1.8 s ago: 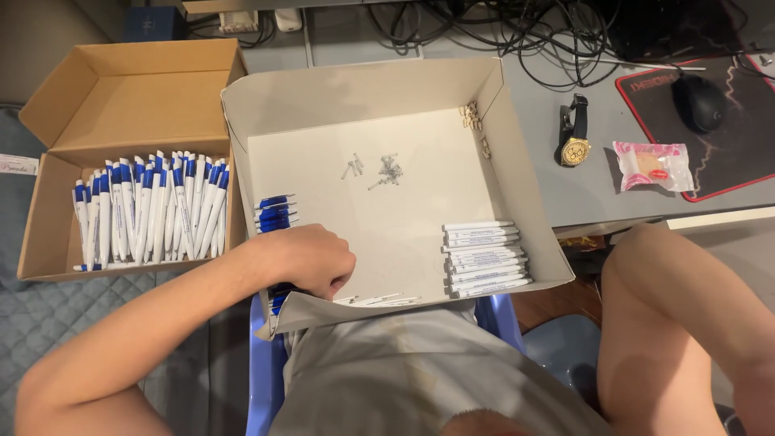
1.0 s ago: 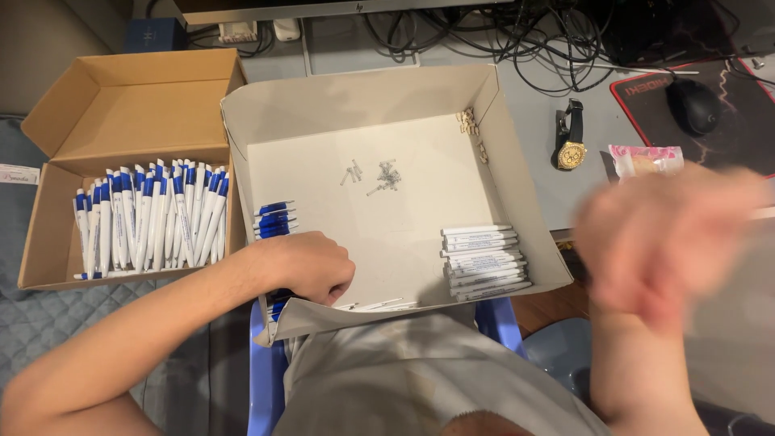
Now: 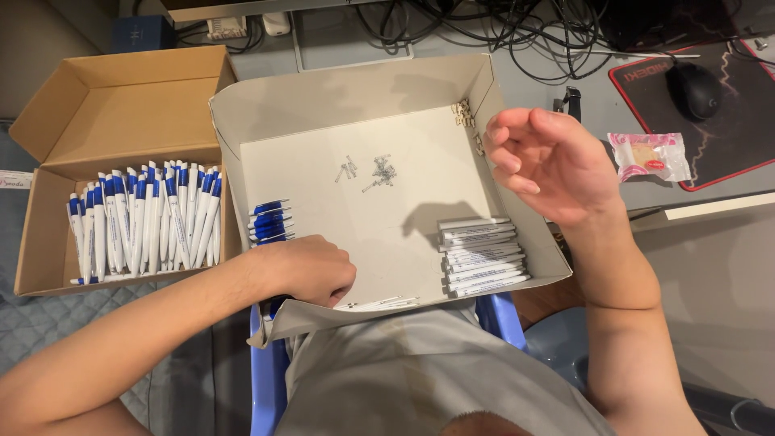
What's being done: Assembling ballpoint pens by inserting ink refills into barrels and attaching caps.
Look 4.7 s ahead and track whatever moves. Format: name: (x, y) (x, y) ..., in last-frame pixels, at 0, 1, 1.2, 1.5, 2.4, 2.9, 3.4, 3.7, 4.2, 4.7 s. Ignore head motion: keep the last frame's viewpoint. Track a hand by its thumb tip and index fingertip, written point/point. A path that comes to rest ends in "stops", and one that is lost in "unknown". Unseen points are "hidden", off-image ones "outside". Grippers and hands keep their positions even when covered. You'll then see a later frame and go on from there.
left hand: (321, 295)/(319, 301) (323, 296)/(322, 303) (324, 297)/(323, 304) (323, 295)/(323, 301) (332, 302)/(328, 305) (347, 220)/(349, 215) (331, 166)/(324, 163) (335, 181)/(329, 167) (334, 176)/(327, 174) (324, 158)/(314, 167)
right hand: (538, 117)/(501, 114) (535, 167)/(536, 156) (523, 172)/(527, 163) (515, 166)/(517, 155) (455, 202)/(445, 204) (459, 194)/(466, 204) (452, 233)/(455, 227) (449, 223)/(442, 234) (445, 226)/(433, 234) (446, 227)/(434, 234)

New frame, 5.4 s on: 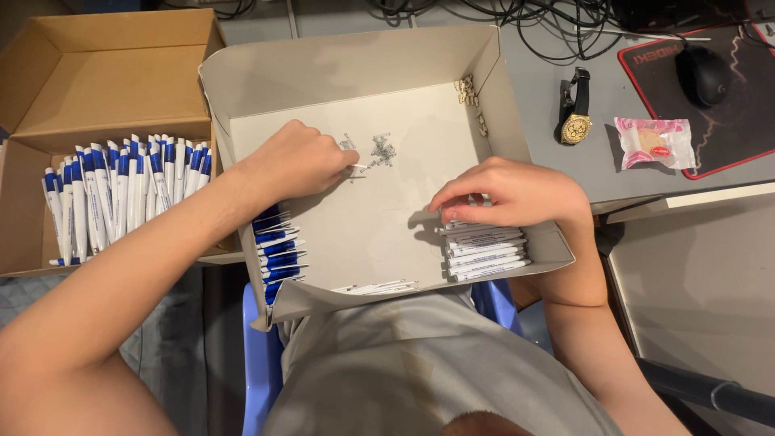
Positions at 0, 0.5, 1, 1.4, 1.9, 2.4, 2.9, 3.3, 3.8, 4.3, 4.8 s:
thin white ink refill: (352, 166) (358, 167) (364, 176) (359, 169) (351, 161) (351, 151) (411, 193) (426, 200) (429, 204) (426, 202) (402, 202)
small metal spring: (357, 177) (362, 181) (365, 187) (363, 181) (355, 172) (352, 175) hidden hidden hidden hidden (461, 182)
left hand: (334, 174)/(342, 165) (339, 174)/(347, 169) (341, 179)/(352, 173) (342, 176)/(349, 167) (336, 171)/(333, 164) (337, 161)/(334, 155) (394, 197)/(390, 192) (407, 201)/(402, 199) (411, 199)/(405, 202) (411, 205)/(416, 198) (386, 207)/(385, 208)
right hand: (450, 213)/(437, 218) (450, 215)/(437, 220) (450, 215)/(437, 220) (449, 216)/(438, 220) (449, 216)/(439, 221) (449, 214)/(440, 220) (450, 201)/(432, 199) (449, 201)/(442, 209) (449, 206)/(444, 214) (456, 197)/(449, 211) (482, 173)/(469, 184)

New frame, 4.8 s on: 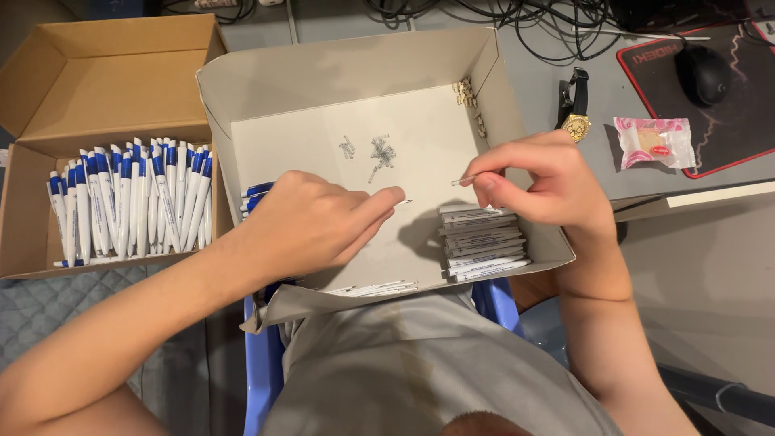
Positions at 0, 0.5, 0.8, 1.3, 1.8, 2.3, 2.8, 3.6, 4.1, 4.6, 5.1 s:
thin white ink refill: (398, 202) (396, 197) (393, 194) (396, 194) (401, 205) (384, 204) (381, 202) (379, 194) (386, 202) (391, 206) hidden
small metal spring: (459, 183) (416, 190) (415, 190) (413, 189) (411, 201) (395, 200) (389, 200) (388, 191) (395, 200) (397, 203) hidden
white pen barrel: hidden hidden hidden hidden hidden hidden (471, 208) (451, 183) (434, 204) (431, 209) (412, 206)
left hand: (382, 208)/(382, 209) (375, 202)/(373, 206) (373, 198)/(371, 200) (375, 201)/(374, 202) (391, 207)/(381, 208) (371, 203)/(357, 214) (367, 200)/(349, 215) (365, 191)/(348, 207) (374, 200)/(355, 213) (379, 205)/(356, 215) (392, 205)/(379, 209)
right hand: (478, 173)/(465, 184) (444, 179)/(426, 190) (441, 182)/(423, 191) (436, 183)/(421, 192) (426, 193)/(412, 201) (445, 198)/(446, 193) (455, 211)/(458, 205) (446, 191)/(444, 182) (425, 201)/(435, 197) (419, 205)/(428, 204) (415, 212)/(428, 207)

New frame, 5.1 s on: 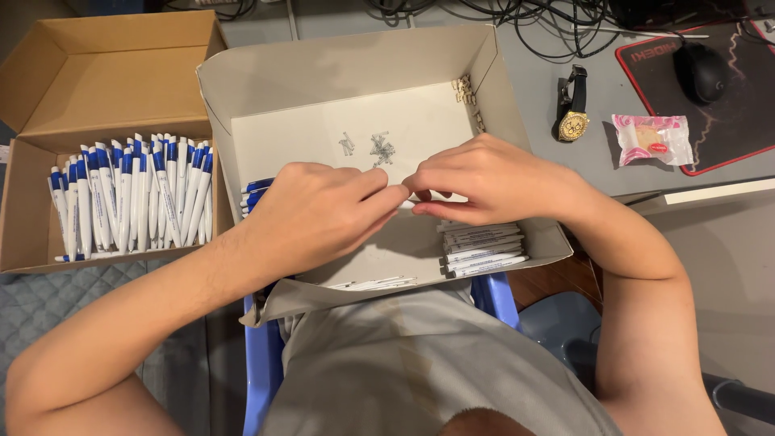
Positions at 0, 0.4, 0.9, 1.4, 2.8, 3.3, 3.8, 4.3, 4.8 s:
white pen barrel: (412, 200) (407, 206) (398, 208) (387, 216) (390, 225) stops
left hand: (392, 198)/(379, 203) (386, 200)/(366, 203) (382, 198)/(364, 200) (382, 209)/(362, 206) (380, 206)/(373, 214) (390, 214)/(371, 218) (384, 223)/(375, 220) stops
right hand: (414, 207)/(427, 202) (433, 144)/(441, 138) (470, 89)/(482, 98) (482, 78)/(478, 95) (470, 78)/(468, 94) (418, 120)/(436, 120) (399, 204)/(392, 211) (397, 224)/(391, 229) (400, 218)/(394, 223)

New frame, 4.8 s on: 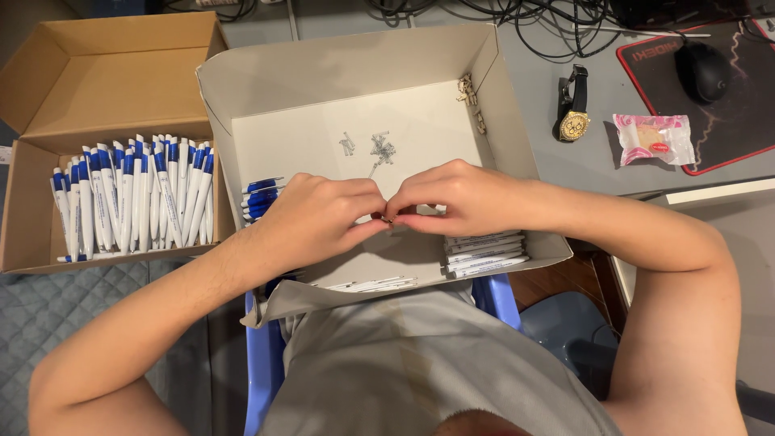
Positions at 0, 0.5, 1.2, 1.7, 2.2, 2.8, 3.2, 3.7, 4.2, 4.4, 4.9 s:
white pen barrel: (390, 225) (390, 224) (390, 226) (392, 227) (391, 225) (392, 227) (396, 229) (415, 202) (440, 185) (436, 185) (434, 185)
small metal ring: (389, 219) (390, 218) (390, 219) (393, 220) (394, 216) (397, 220) (402, 222) (416, 196) (411, 183) (407, 184) (402, 187)
blue pen cap with white clip: hidden hidden hidden hidden hidden hidden hidden (335, 147) (376, 188) stops
left hand: (378, 224)/(374, 220) (379, 222)/(373, 220) (379, 223)/(372, 220) (341, 202)/(337, 195) (258, 176)/(258, 167) (258, 167)/(259, 179) (258, 163)/(261, 174) (325, 158)/(333, 145) (371, 195)/(384, 180) stops
right hand: (400, 218)/(394, 222) (401, 214)/(394, 217) (401, 216)/(394, 222) (399, 218)/(391, 223) (398, 219)/(388, 210) (398, 223)/(391, 224) (401, 230)/(395, 229) (419, 209)/(418, 207) (423, 193)/(416, 181) (418, 196)/(411, 181) (411, 196)/(405, 182)

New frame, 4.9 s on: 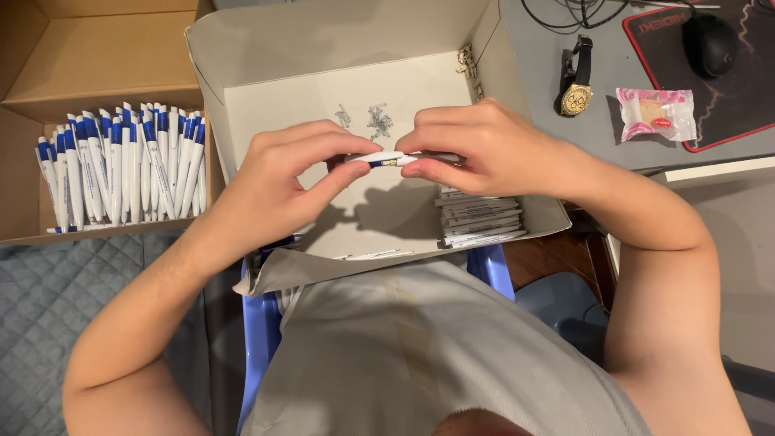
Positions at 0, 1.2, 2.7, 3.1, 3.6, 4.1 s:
left hand: (368, 166)/(378, 152) (374, 181)/(387, 163) (375, 170)/(395, 160) (375, 172)/(395, 160) (372, 172)/(395, 158) (384, 179)/(403, 165)
right hand: (408, 170)/(402, 156) (403, 180)/(406, 170) (406, 172)/(401, 175) (408, 171)/(403, 151) (401, 169)/(410, 162) (403, 177)/(412, 159)

